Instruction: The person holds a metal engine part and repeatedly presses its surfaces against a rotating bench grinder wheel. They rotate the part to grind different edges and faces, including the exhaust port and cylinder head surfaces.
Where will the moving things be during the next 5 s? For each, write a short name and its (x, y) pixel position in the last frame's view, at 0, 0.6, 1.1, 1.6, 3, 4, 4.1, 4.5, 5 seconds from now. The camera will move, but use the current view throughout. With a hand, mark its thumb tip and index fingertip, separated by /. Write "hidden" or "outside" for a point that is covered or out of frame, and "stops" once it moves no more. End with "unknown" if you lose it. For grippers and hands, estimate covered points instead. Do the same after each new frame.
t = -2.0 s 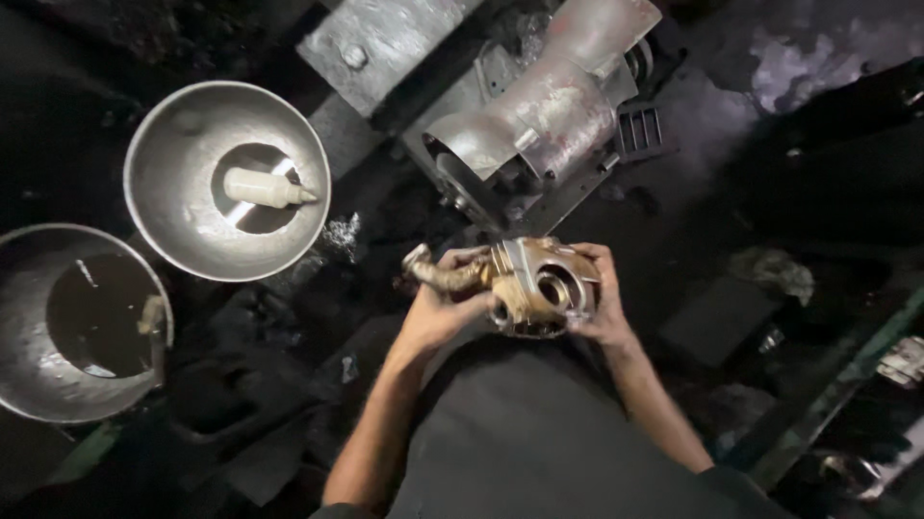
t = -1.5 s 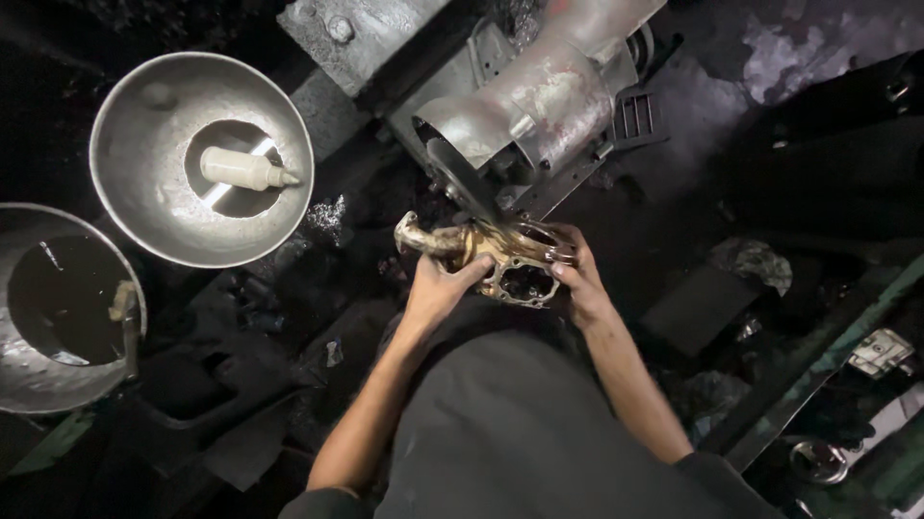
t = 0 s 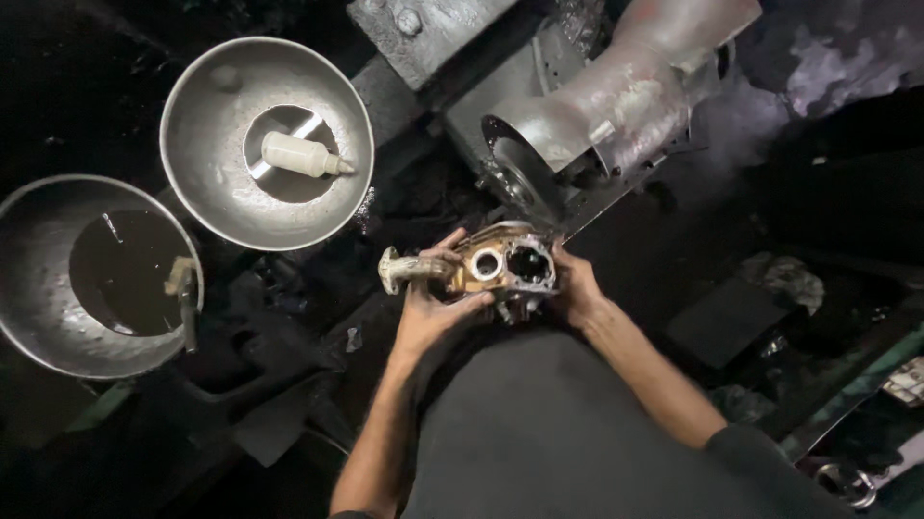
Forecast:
metal engine cylinder head with curved pipe: (502, 271) (523, 257) (535, 270) (534, 265) (512, 264) (582, 284) (588, 283) (551, 271) (509, 248)
left hand: (489, 298)/(456, 256) (514, 263)/(485, 234) (504, 277)/(482, 247) (486, 240)/(503, 231) (504, 299)/(466, 273) (551, 331)/(528, 251) (548, 340)/(532, 245) (515, 271)/(519, 226) (464, 226)/(505, 222)
right hand: (552, 242)/(521, 246) (559, 241)/(535, 242) (594, 255)/(566, 256) (591, 242)/(565, 230) (536, 238)/(510, 245) (641, 246)/(622, 238) (648, 266)/(647, 236) (590, 289)/(589, 247) (540, 242)/(529, 224)

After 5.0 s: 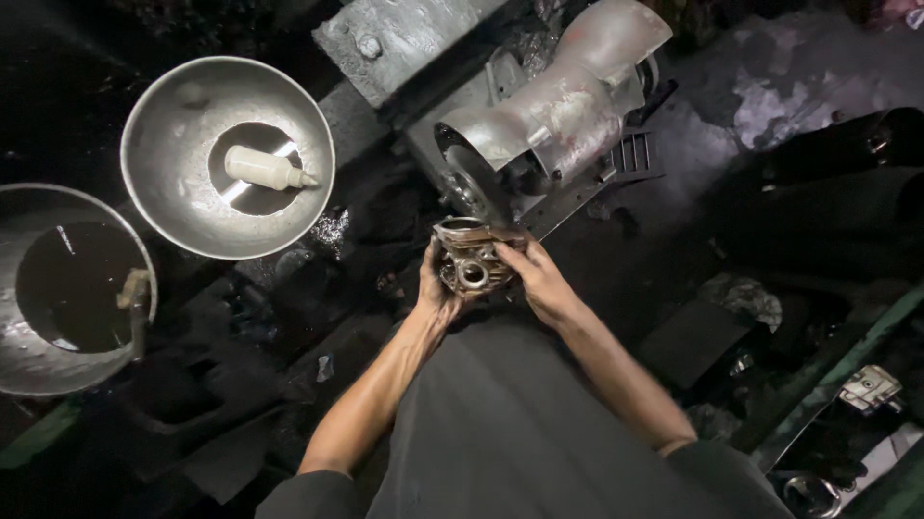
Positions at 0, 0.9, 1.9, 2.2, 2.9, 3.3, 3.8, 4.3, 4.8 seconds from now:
metal engine cylinder head with curved pipe: (475, 258) (484, 297) (500, 266) (543, 281) (610, 275) (570, 267) (528, 257) (528, 285) (523, 285)
left hand: (431, 239)/(473, 234) (449, 324)/(439, 230) (499, 279)/(443, 241) (536, 312)/(493, 246) (564, 314)/(583, 264) (524, 294)/(528, 276) (490, 268)/(494, 255) (494, 288)/(495, 282) (484, 282)/(484, 275)
right hand: (502, 248)/(492, 232) (522, 346)/(533, 271) (541, 267)/(517, 232) (594, 301)/(575, 244) (682, 317)/(747, 224) (612, 302)/(586, 275) (559, 281)/(536, 258) (570, 311)/(541, 287) (577, 315)/(554, 299)

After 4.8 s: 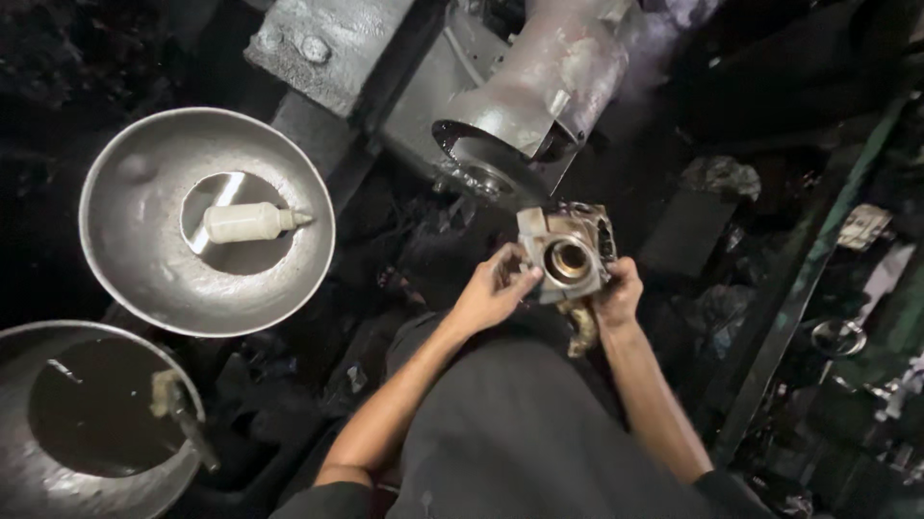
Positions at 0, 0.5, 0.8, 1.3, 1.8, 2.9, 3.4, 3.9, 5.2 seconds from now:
metal engine cylinder head with curved pipe: (566, 254) (570, 236) (572, 268) (537, 278) (554, 261) (595, 259) (558, 252) (523, 242) (528, 259)
left hand: (541, 269)/(535, 261) (539, 255)/(537, 245) (531, 296)/(525, 284) (533, 319)/(515, 242) (567, 306)/(511, 251) (632, 301)/(560, 244) (598, 297)/(529, 245) (564, 251)/(532, 235) (561, 295)/(497, 252)
right hand: (619, 263)/(591, 255) (615, 239)/(582, 234) (618, 267)/(589, 267) (569, 246)/(557, 271) (582, 254)/(559, 219) (635, 265)/(592, 203) (583, 256)/(564, 210) (543, 217)/(533, 204) (557, 250)/(543, 194)

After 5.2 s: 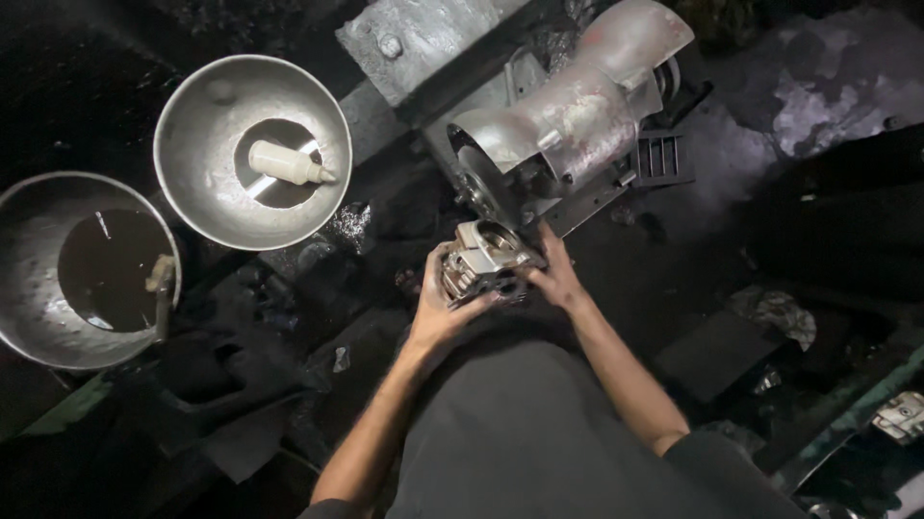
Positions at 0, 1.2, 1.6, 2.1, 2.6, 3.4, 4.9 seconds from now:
metal engine cylinder head with curved pipe: (487, 264) (495, 263) (513, 270) (525, 282) (523, 269) (500, 260) (537, 263)
left hand: (495, 299)/(457, 244) (495, 263)/(475, 233) (514, 264)/(501, 243) (511, 329)/(501, 260) (518, 260)/(516, 242) (491, 292)/(478, 239) (500, 249)/(514, 244)
right hand: (519, 270)/(528, 219) (523, 250)/(533, 221) (542, 253)/(561, 234) (547, 311)/(567, 262) (543, 259)/(585, 243) (518, 268)/(566, 212) (542, 277)/(566, 237)

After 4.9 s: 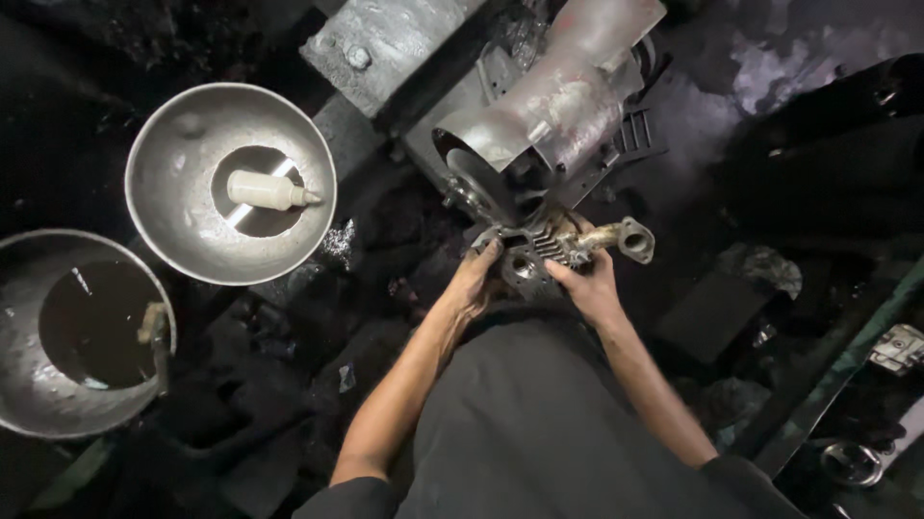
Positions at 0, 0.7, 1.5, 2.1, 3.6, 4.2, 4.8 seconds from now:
metal engine cylinder head with curved pipe: (537, 251) (485, 280) (536, 236) (517, 266) (446, 324) (489, 279) (532, 279)
left hand: (497, 243)/(509, 235) (468, 304)/(464, 258) (504, 242)/(513, 235) (486, 290)/(488, 257) (393, 314)/(410, 287) (448, 293)/(460, 275) (487, 298)/(476, 263)
right hand: (545, 264)/(561, 221) (504, 328)/(527, 256) (533, 278)/(574, 215) (523, 309)/(557, 243) (481, 306)/(453, 270) (521, 286)/(512, 222) (560, 314)/(565, 224)

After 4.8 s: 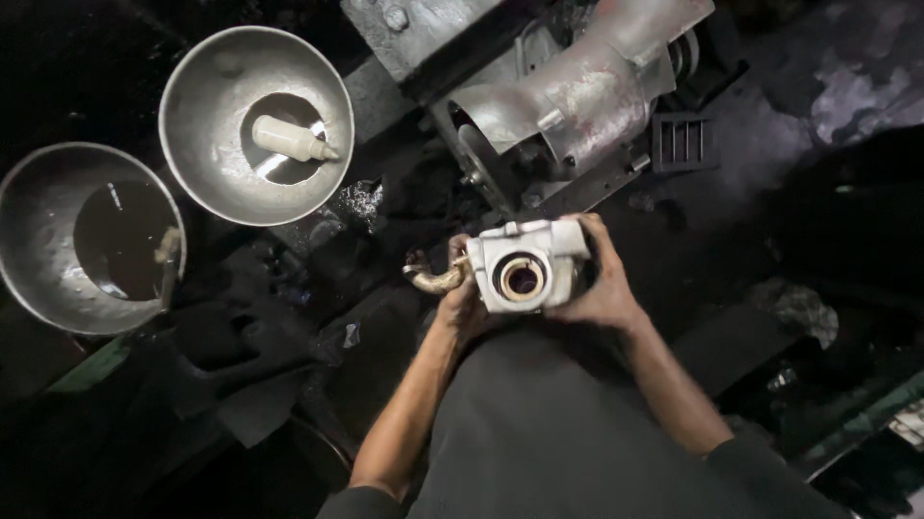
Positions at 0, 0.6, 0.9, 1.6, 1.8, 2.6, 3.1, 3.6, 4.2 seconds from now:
metal engine cylinder head with curved pipe: (523, 267) (491, 282) (495, 259) (424, 249) (416, 245) (489, 278) (492, 241) (494, 259) (481, 233)
left hand: (474, 276)/(473, 241) (440, 282)/(464, 249) (452, 231)/(488, 238) (372, 207)/(403, 186) (364, 236)/(387, 188) (440, 256)/(452, 239) (473, 248)/(473, 210) (475, 284)/(470, 232) (457, 227)/(461, 207)
right hand: (543, 307)/(567, 218) (546, 296)/(540, 257) (528, 274)/(531, 239) (462, 282)/(468, 228) (464, 263)/(485, 215) (501, 319)/(514, 260) (511, 260)/(529, 215) (517, 293)/(519, 240) (497, 235)/(503, 205)

